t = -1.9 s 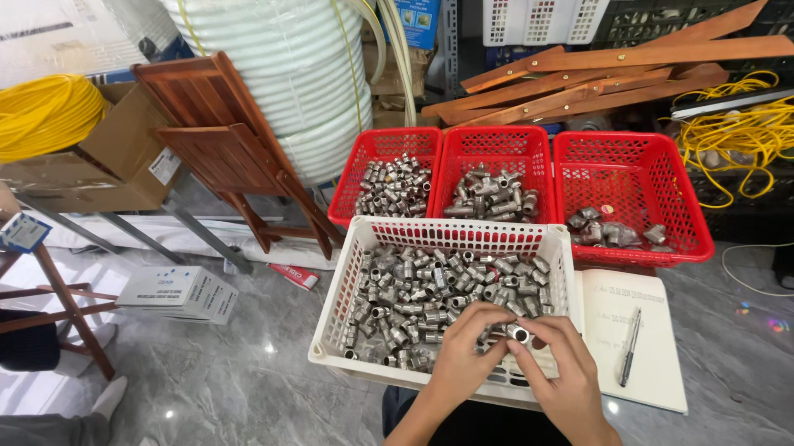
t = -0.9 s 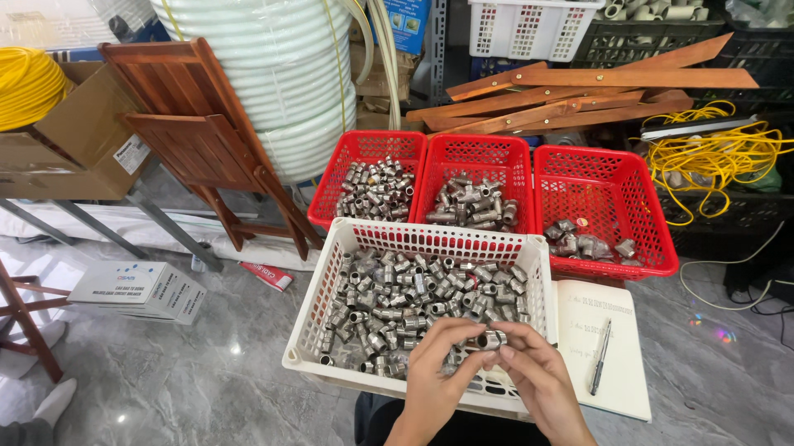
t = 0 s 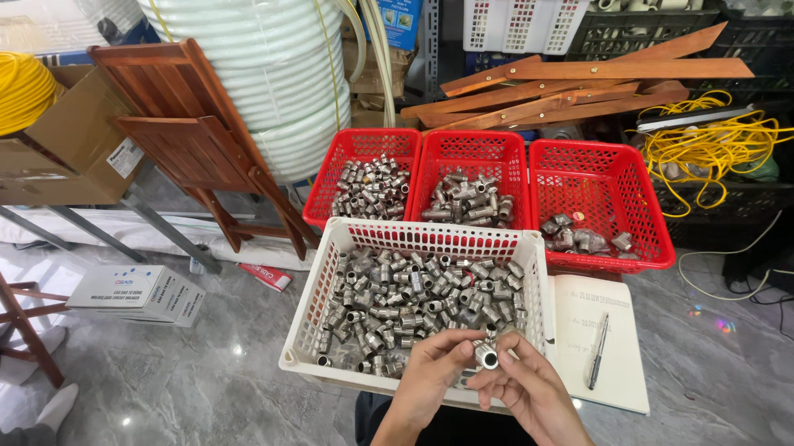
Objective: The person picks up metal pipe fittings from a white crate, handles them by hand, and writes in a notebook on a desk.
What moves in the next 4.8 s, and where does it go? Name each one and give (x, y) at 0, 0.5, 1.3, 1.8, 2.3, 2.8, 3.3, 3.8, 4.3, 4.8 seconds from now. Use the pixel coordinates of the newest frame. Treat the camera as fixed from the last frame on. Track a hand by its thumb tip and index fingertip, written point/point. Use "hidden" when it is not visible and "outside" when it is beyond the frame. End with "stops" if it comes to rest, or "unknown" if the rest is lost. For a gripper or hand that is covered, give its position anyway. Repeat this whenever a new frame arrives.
steel threaded pipe fitting: (485, 356) (490, 347) (478, 358) (483, 348) (477, 345) (399, 214) hidden hidden hidden hidden
black and silver pen: (598, 352) (598, 352) (598, 352) (598, 352) (598, 352) (598, 352) (598, 352) (609, 362) (647, 315) (630, 314)
left hand: (474, 350)/(487, 339) (488, 363)/(485, 335) (480, 362)/(480, 335) (484, 367)/(476, 343) (481, 364)/(471, 344) (401, 222)/(395, 219) (374, 168)/(374, 165) (563, 384)/(563, 373) (599, 425)/(602, 394) (603, 397)/(602, 384)
right hand: (505, 356)/(502, 365) (513, 355)/(495, 340) (495, 365)/(485, 362) (506, 344)/(489, 340) (495, 341)/(483, 335) (496, 346)/(483, 334) (566, 364)/(556, 355) (609, 357)/(605, 337) (611, 306)/(621, 310) (601, 306)/(612, 320)

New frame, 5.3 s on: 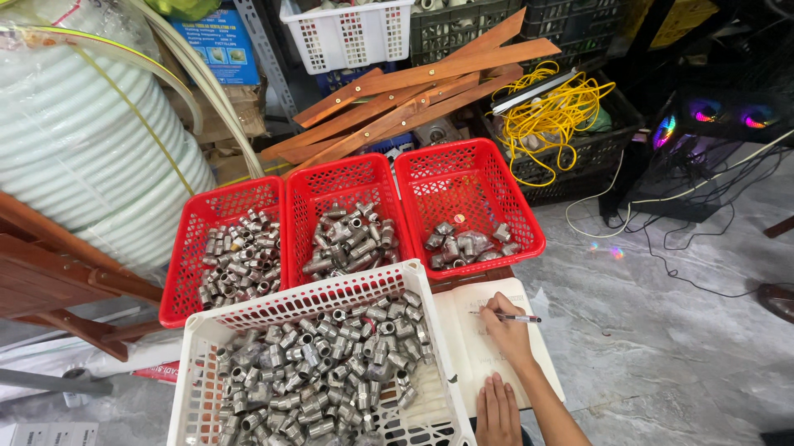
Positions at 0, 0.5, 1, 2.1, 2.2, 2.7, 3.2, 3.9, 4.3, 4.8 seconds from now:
black and silver pen: (509, 317) (525, 316) (517, 318) (487, 361) (485, 363) (471, 373) stops
left hand: (512, 406)/(510, 390) (513, 407)/(510, 390) (513, 408)/(509, 387) outside (399, 444)/(399, 418) (318, 422)/(310, 412) outside outside/(370, 436) outside/(355, 438) outside/(360, 444)
right hand: (486, 311)/(496, 322) (492, 306)/(499, 309) (492, 310)/(507, 318) (514, 341)/(493, 321) (516, 342)/(497, 322) (509, 357)/(507, 333) (375, 414)/(357, 416) outside/(368, 436) outside/(388, 421) (395, 436)/(371, 429)

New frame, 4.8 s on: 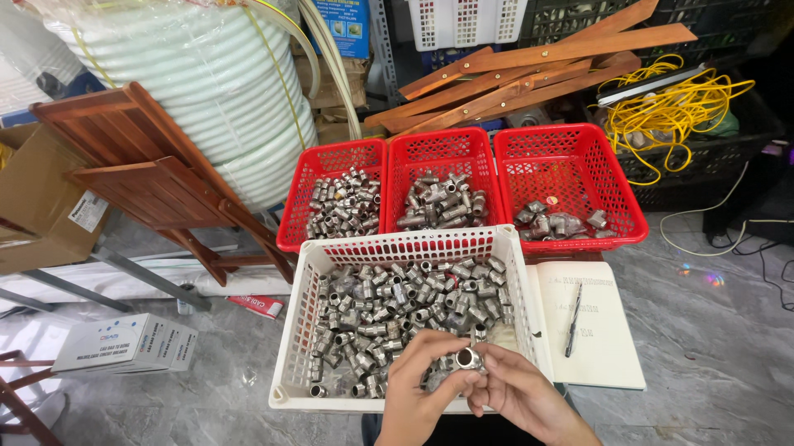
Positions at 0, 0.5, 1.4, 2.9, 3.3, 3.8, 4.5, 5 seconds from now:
steel threaded pipe fitting: (468, 359) (466, 363) (472, 362) (464, 360) (455, 347) hidden hidden hidden
black and silver pen: (573, 320) (573, 320) (573, 320) (573, 320) (573, 320) (573, 320) (573, 320) (640, 308)
left hand: (477, 375)/(472, 347) (460, 358)/(467, 346) (481, 377)/(474, 352) (464, 381)/(459, 361) (456, 364)/(449, 348) (333, 203)/(335, 206) (401, 238)/(406, 230) (646, 438)/(642, 413)
right hand: (489, 363)/(465, 354) (485, 362)/(468, 400) (488, 354)/(468, 354) (477, 364)/(464, 353) (474, 346)/(464, 341) unknown

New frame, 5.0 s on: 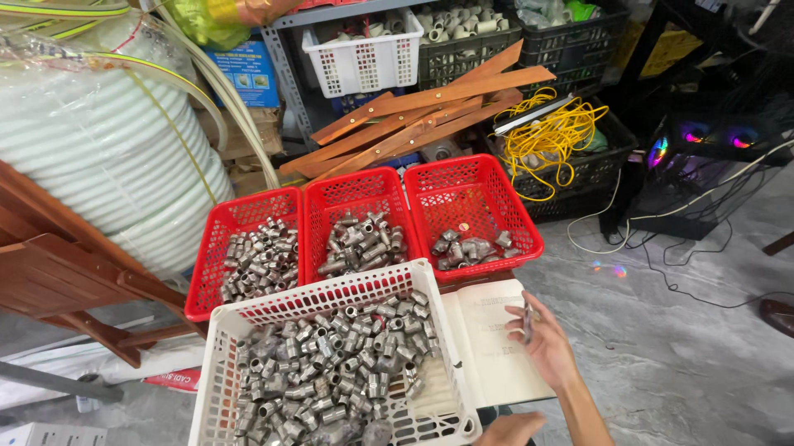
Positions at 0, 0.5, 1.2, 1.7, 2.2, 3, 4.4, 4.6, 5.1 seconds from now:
black and silver pen: (527, 322) (530, 311) (524, 315) (539, 313) (508, 353) (494, 354) stops
left hand: (551, 445)/(551, 420) (518, 405)/(520, 399) (519, 409)/(519, 397) (524, 417)/(520, 397) (469, 443)/(467, 420) (381, 399)/(387, 375) (376, 426)/(384, 401) (391, 426)/(392, 401) (387, 423)/(388, 396)
right hand: (532, 323)/(526, 294) (510, 310)/(517, 315) (507, 312)/(518, 316) (518, 302)/(524, 307) (524, 348)/(504, 328) (506, 346)/(504, 324) (380, 434)/(376, 405) (387, 429)/(378, 399) (401, 424)/(379, 402)

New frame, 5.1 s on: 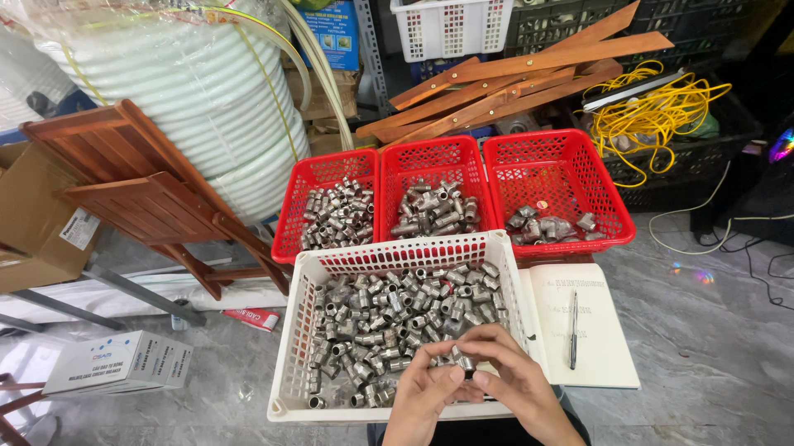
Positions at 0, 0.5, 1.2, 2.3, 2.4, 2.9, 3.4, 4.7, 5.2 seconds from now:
left hand: (459, 375)/(459, 351) (461, 365)/(461, 340) (473, 368)/(463, 354) (453, 378)/(449, 358) (452, 377)/(448, 358) (453, 371)/(446, 353) (467, 373)/(458, 352) (336, 201)/(331, 213) (385, 201)/(386, 195)
right hand: (480, 375)/(457, 351) (483, 361)/(467, 342) (477, 353)/(457, 347) (486, 369)/(465, 360) (483, 370)/(465, 362) (472, 357)/(458, 352) (466, 352)/(452, 353) unknown

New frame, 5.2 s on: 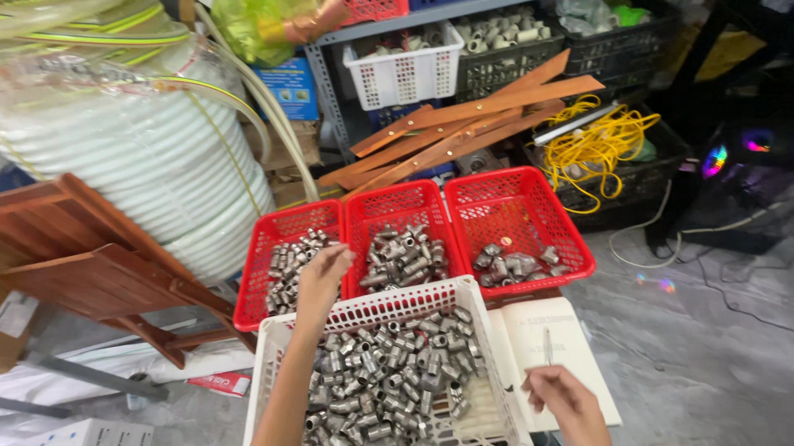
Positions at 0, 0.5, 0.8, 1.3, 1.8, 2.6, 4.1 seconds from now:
black and silver pen: (548, 357) (555, 365) (579, 311) (580, 336) (573, 335) (550, 367) (540, 373)
metal fitting in clear plastic bag: hidden hidden hidden hidden hidden outside (459, 405)
right hand: (537, 387)/(528, 384) (563, 352)/(551, 340) (562, 317)/(562, 316) (553, 330)/(570, 340) (551, 331)/(568, 339) (573, 361)/(552, 343) (476, 412)/(461, 384)

